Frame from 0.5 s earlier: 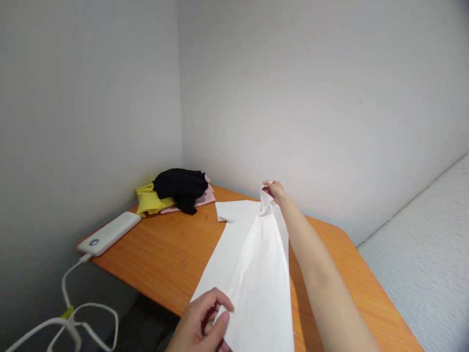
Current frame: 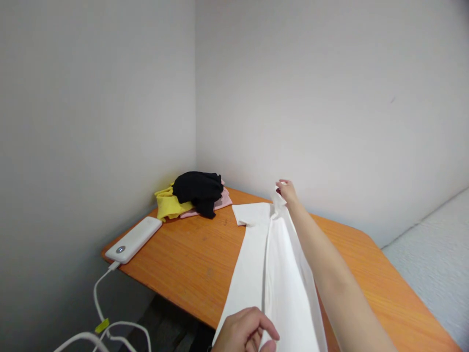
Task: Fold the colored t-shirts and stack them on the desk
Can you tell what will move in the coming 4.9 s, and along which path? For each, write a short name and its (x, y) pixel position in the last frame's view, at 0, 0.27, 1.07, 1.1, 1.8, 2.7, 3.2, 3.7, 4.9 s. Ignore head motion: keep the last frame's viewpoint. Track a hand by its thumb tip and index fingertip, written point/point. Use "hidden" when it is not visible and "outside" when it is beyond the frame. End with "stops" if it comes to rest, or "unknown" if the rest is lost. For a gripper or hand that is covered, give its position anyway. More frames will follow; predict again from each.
white t-shirt: (273, 274) (266, 276) (261, 265) (261, 263) (274, 267) (276, 282) (276, 286) (304, 326) (397, 349)
right hand: (275, 183)/(277, 182) (246, 193)/(248, 192) (254, 228)/(264, 216) (254, 228)/(264, 216) (252, 258)/(259, 241) (306, 285)/(306, 281) outside unknown

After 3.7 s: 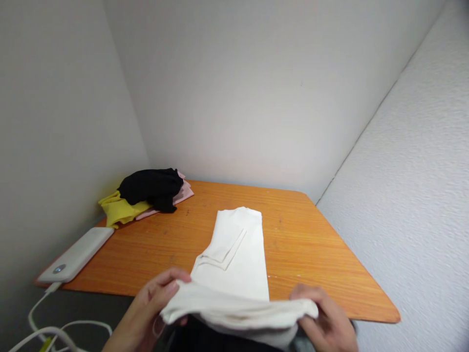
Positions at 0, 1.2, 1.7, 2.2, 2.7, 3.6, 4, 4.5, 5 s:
white t-shirt: (238, 269) (312, 266) (323, 260) (333, 254) stops
black t-shirt with round Chanel logo: (150, 186) (150, 186) (150, 186) (155, 189) (219, 227) (200, 241) (195, 242) (219, 230) (249, 274)
left hand: (182, 283)/(187, 284) (310, 291)/(311, 266) unknown

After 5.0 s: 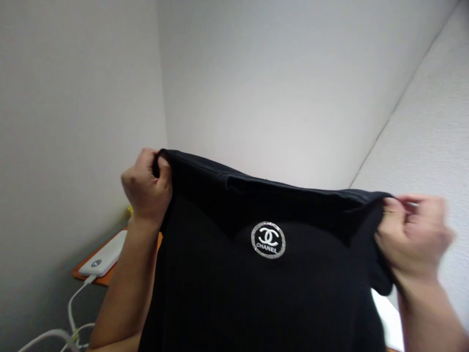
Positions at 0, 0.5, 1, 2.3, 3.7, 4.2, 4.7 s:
black t-shirt with round Chanel logo: (264, 284) (240, 276) (245, 268) (241, 270) (226, 267) stops
left hand: (165, 155)/(165, 159) (225, 227)/(224, 220) (227, 218)/(223, 212) (234, 216)/(233, 207) (195, 270)/(193, 272) (190, 274)/(189, 278) (196, 236)/(192, 242)
right hand: (387, 204)/(399, 199) (264, 237)/(269, 227) unknown

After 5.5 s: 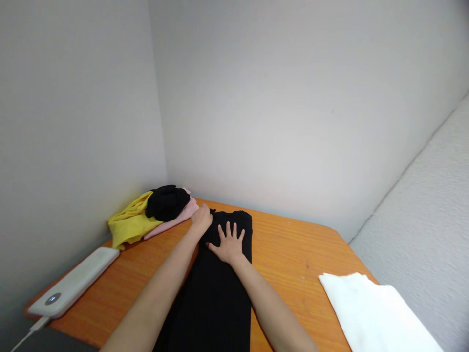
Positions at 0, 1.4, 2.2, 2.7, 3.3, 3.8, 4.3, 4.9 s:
black t-shirt with round Chanel logo: (218, 279) outside (248, 309) outside outside outside stops
black WE11DONE t-shirt with red heart: (168, 202) (168, 202) (168, 202) (168, 202) (168, 202) (169, 201) (213, 233) (283, 264)
left hand: (213, 216)/(208, 212) outside (225, 278)/(216, 278) (363, 298)/(339, 273) (360, 324)/(331, 287) (174, 219)/(172, 208) (238, 264)/(240, 263) (238, 315)/(239, 322)
right hand: (208, 243)/(221, 226) outside (267, 301)/(276, 300) (463, 348)/outside unknown

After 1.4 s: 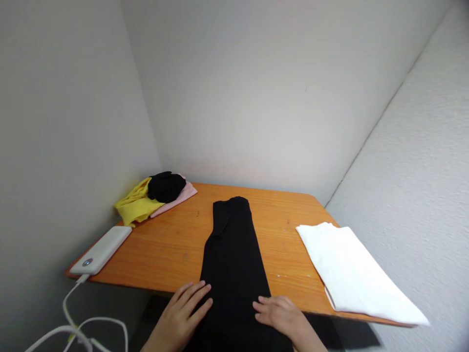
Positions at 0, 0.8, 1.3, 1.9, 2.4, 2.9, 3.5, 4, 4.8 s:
black t-shirt with round Chanel logo: (233, 269) (240, 244) (358, 239) (357, 264) (339, 248) stops
black WE11DONE t-shirt with red heart: (166, 187) (166, 187) (166, 187) (166, 187) (167, 185) (210, 205) (267, 221) (258, 233) (240, 255)
left hand: (187, 313)/(214, 304) (222, 235)/(216, 236) (317, 227)/(304, 216) (318, 247)/(302, 230) (174, 197)/(171, 188) (231, 220)/(233, 220) (232, 248)/(234, 255) (223, 247)/(217, 228) (248, 262)/(243, 253)
right hand: (276, 336)/(252, 325) (255, 246)/(263, 245) (371, 244)/(377, 244) unknown

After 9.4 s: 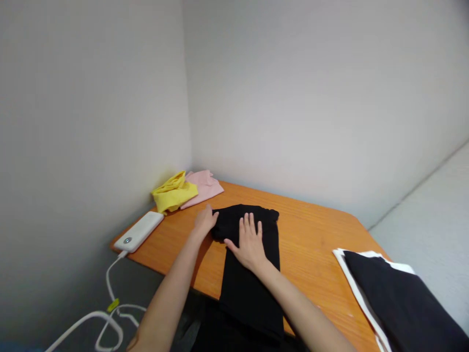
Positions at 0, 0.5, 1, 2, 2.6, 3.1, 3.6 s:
black WE11DONE t-shirt with red heart: (251, 262) (254, 260) (258, 258) (258, 258) (261, 275) (265, 280) (364, 293)
left hand: (217, 213)/(213, 211) (243, 202)/(241, 199) (261, 221)/(263, 219) (275, 221)/(277, 210) (230, 325)/(250, 295) (245, 266)/(234, 272) (344, 279)/(326, 268)
right hand: (227, 239)/(242, 219) (220, 259)/(240, 235) (220, 297)/(233, 256) (253, 345)/(254, 275) outside/(274, 309) (292, 271)/(298, 277) (402, 294)/(405, 296)

